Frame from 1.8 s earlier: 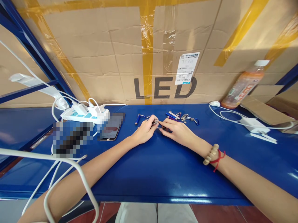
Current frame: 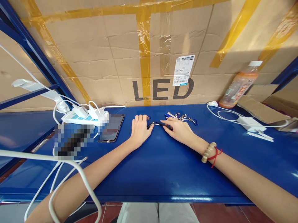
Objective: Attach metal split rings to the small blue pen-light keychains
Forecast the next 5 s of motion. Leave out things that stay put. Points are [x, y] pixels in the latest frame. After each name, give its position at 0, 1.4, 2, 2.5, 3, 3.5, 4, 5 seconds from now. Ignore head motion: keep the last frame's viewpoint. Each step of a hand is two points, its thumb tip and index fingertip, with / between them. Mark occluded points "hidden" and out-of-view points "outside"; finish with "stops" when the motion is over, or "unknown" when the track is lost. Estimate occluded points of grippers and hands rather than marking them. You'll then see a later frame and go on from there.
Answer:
purple pen-light: [164, 125] [158, 122] [159, 126] [157, 122] [156, 124] stops
left hand: [153, 124]/[149, 121] [156, 121]/[154, 122] [159, 127]/[157, 124] [156, 124]/[158, 123] [158, 125]/[156, 128] [159, 126]/[159, 127] [158, 126]/[160, 124] [161, 126]/[160, 127]
right hand: [165, 126]/[160, 122] [162, 125]/[162, 124] [183, 123]/[182, 125] [178, 118]/[174, 116] [162, 122]/[160, 117] [162, 124]/[158, 117] [162, 125]/[156, 120] [180, 122]/[180, 122]

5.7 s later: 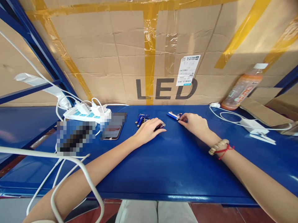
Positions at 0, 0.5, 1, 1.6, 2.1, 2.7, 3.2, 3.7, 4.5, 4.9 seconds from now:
purple pen-light: [160, 126] [159, 125] [160, 126] [160, 125] [160, 124] [162, 122] [163, 121] [159, 123] [153, 125] [153, 126]
left hand: [166, 130]/[163, 127] [165, 129]/[162, 126] [165, 128]/[163, 127] [166, 128]/[161, 125] [100, 130]/[96, 125] [57, 152]/[62, 141] [73, 145]/[74, 142] [85, 138]/[87, 138] [157, 126]/[157, 125] [157, 127]/[157, 124]
right hand: [180, 121]/[181, 121] [166, 123]/[164, 122] [164, 126]/[163, 125] [166, 126]/[165, 125] [167, 123]/[167, 123] [169, 122]/[169, 121] [170, 121]/[170, 120] [166, 123]/[167, 122] [177, 122]/[177, 118] [181, 121]/[182, 117]

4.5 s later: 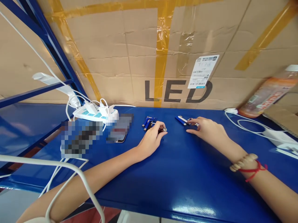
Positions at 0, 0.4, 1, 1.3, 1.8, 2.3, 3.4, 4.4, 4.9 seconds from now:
purple pen-light: [162, 130] [162, 131] [165, 132] [165, 131] [165, 132] [164, 130] [166, 131] [168, 132] [169, 133]
left hand: [166, 131]/[166, 130] [167, 132]/[166, 130] [170, 133]/[171, 132] [168, 132]/[172, 131] [171, 135]/[172, 132] [166, 132]/[169, 130] [168, 132]/[173, 132] [169, 133]/[172, 134] [169, 135]/[174, 133]
right hand: [188, 128]/[188, 124] [192, 127]/[194, 122] [193, 125]/[192, 126] [183, 124]/[181, 125] [174, 134]/[172, 134] [202, 122]/[199, 118] [192, 126]/[195, 125] [175, 132]/[173, 130] [172, 135]/[172, 132]

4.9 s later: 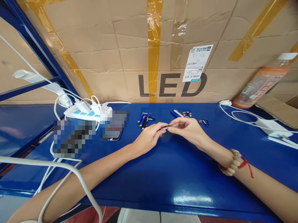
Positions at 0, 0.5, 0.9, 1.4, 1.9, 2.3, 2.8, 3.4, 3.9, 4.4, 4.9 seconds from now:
purple pen-light: [163, 128] [164, 134] [163, 133] [163, 131] [164, 128] [158, 127] [157, 127] [158, 127] [153, 123] [156, 129] [157, 131]
purple carabiner clip with ring: hidden hidden hidden hidden hidden hidden hidden hidden [166, 121] [167, 127] [171, 140]
left hand: [164, 130]/[169, 128] [166, 134]/[167, 137] [164, 134]/[162, 137] [164, 132]/[169, 130] [164, 129]/[167, 132] [163, 126]/[165, 128] [163, 126]/[165, 127] [162, 128]/[165, 127] [160, 123]/[157, 127] [166, 129]/[159, 131] [170, 135]/[161, 133]
right hand: [167, 130]/[167, 127] [172, 133]/[174, 138] [166, 133]/[174, 137] [163, 131]/[171, 136] [169, 129]/[167, 127] [185, 117]/[184, 113] [182, 119]/[183, 115] [187, 116]/[185, 117] [171, 120]/[169, 122] [166, 127]/[162, 121] [163, 130]/[161, 126]

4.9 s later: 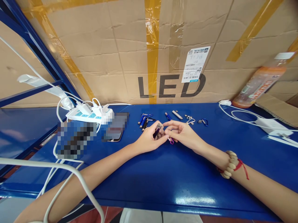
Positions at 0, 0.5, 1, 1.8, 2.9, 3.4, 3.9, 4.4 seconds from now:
purple pen-light: [157, 131] [154, 129] [153, 128] [160, 129] [157, 125] [157, 127] [158, 126] [159, 130]
purple carabiner clip with ring: [171, 140] [166, 135] [166, 132] [168, 122] [168, 120] [167, 126] [166, 124] [165, 124]
left hand: [170, 135]/[160, 134] [165, 129]/[156, 131] [161, 126]/[155, 130] [165, 130]/[165, 132] [161, 124]/[165, 123] [164, 127]/[165, 129] [164, 127]/[164, 130] [168, 131]/[167, 134]
right hand: [163, 130]/[161, 127] [164, 130]/[162, 121] [164, 135]/[157, 128] [173, 125]/[164, 117] [172, 126]/[163, 116] [168, 130]/[161, 124] [170, 126]/[162, 120] [169, 124]/[161, 120]

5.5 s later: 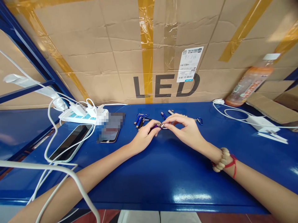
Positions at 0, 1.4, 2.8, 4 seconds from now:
purple pen-light: [155, 127] [158, 132] stops
left hand: [159, 127]/[161, 129] [160, 134]/[162, 134] [161, 134]/[159, 136] [162, 133]/[164, 129]
right hand: [164, 124]/[163, 125] [161, 134]/[166, 135] [162, 134]/[165, 135] [163, 131]/[166, 131]

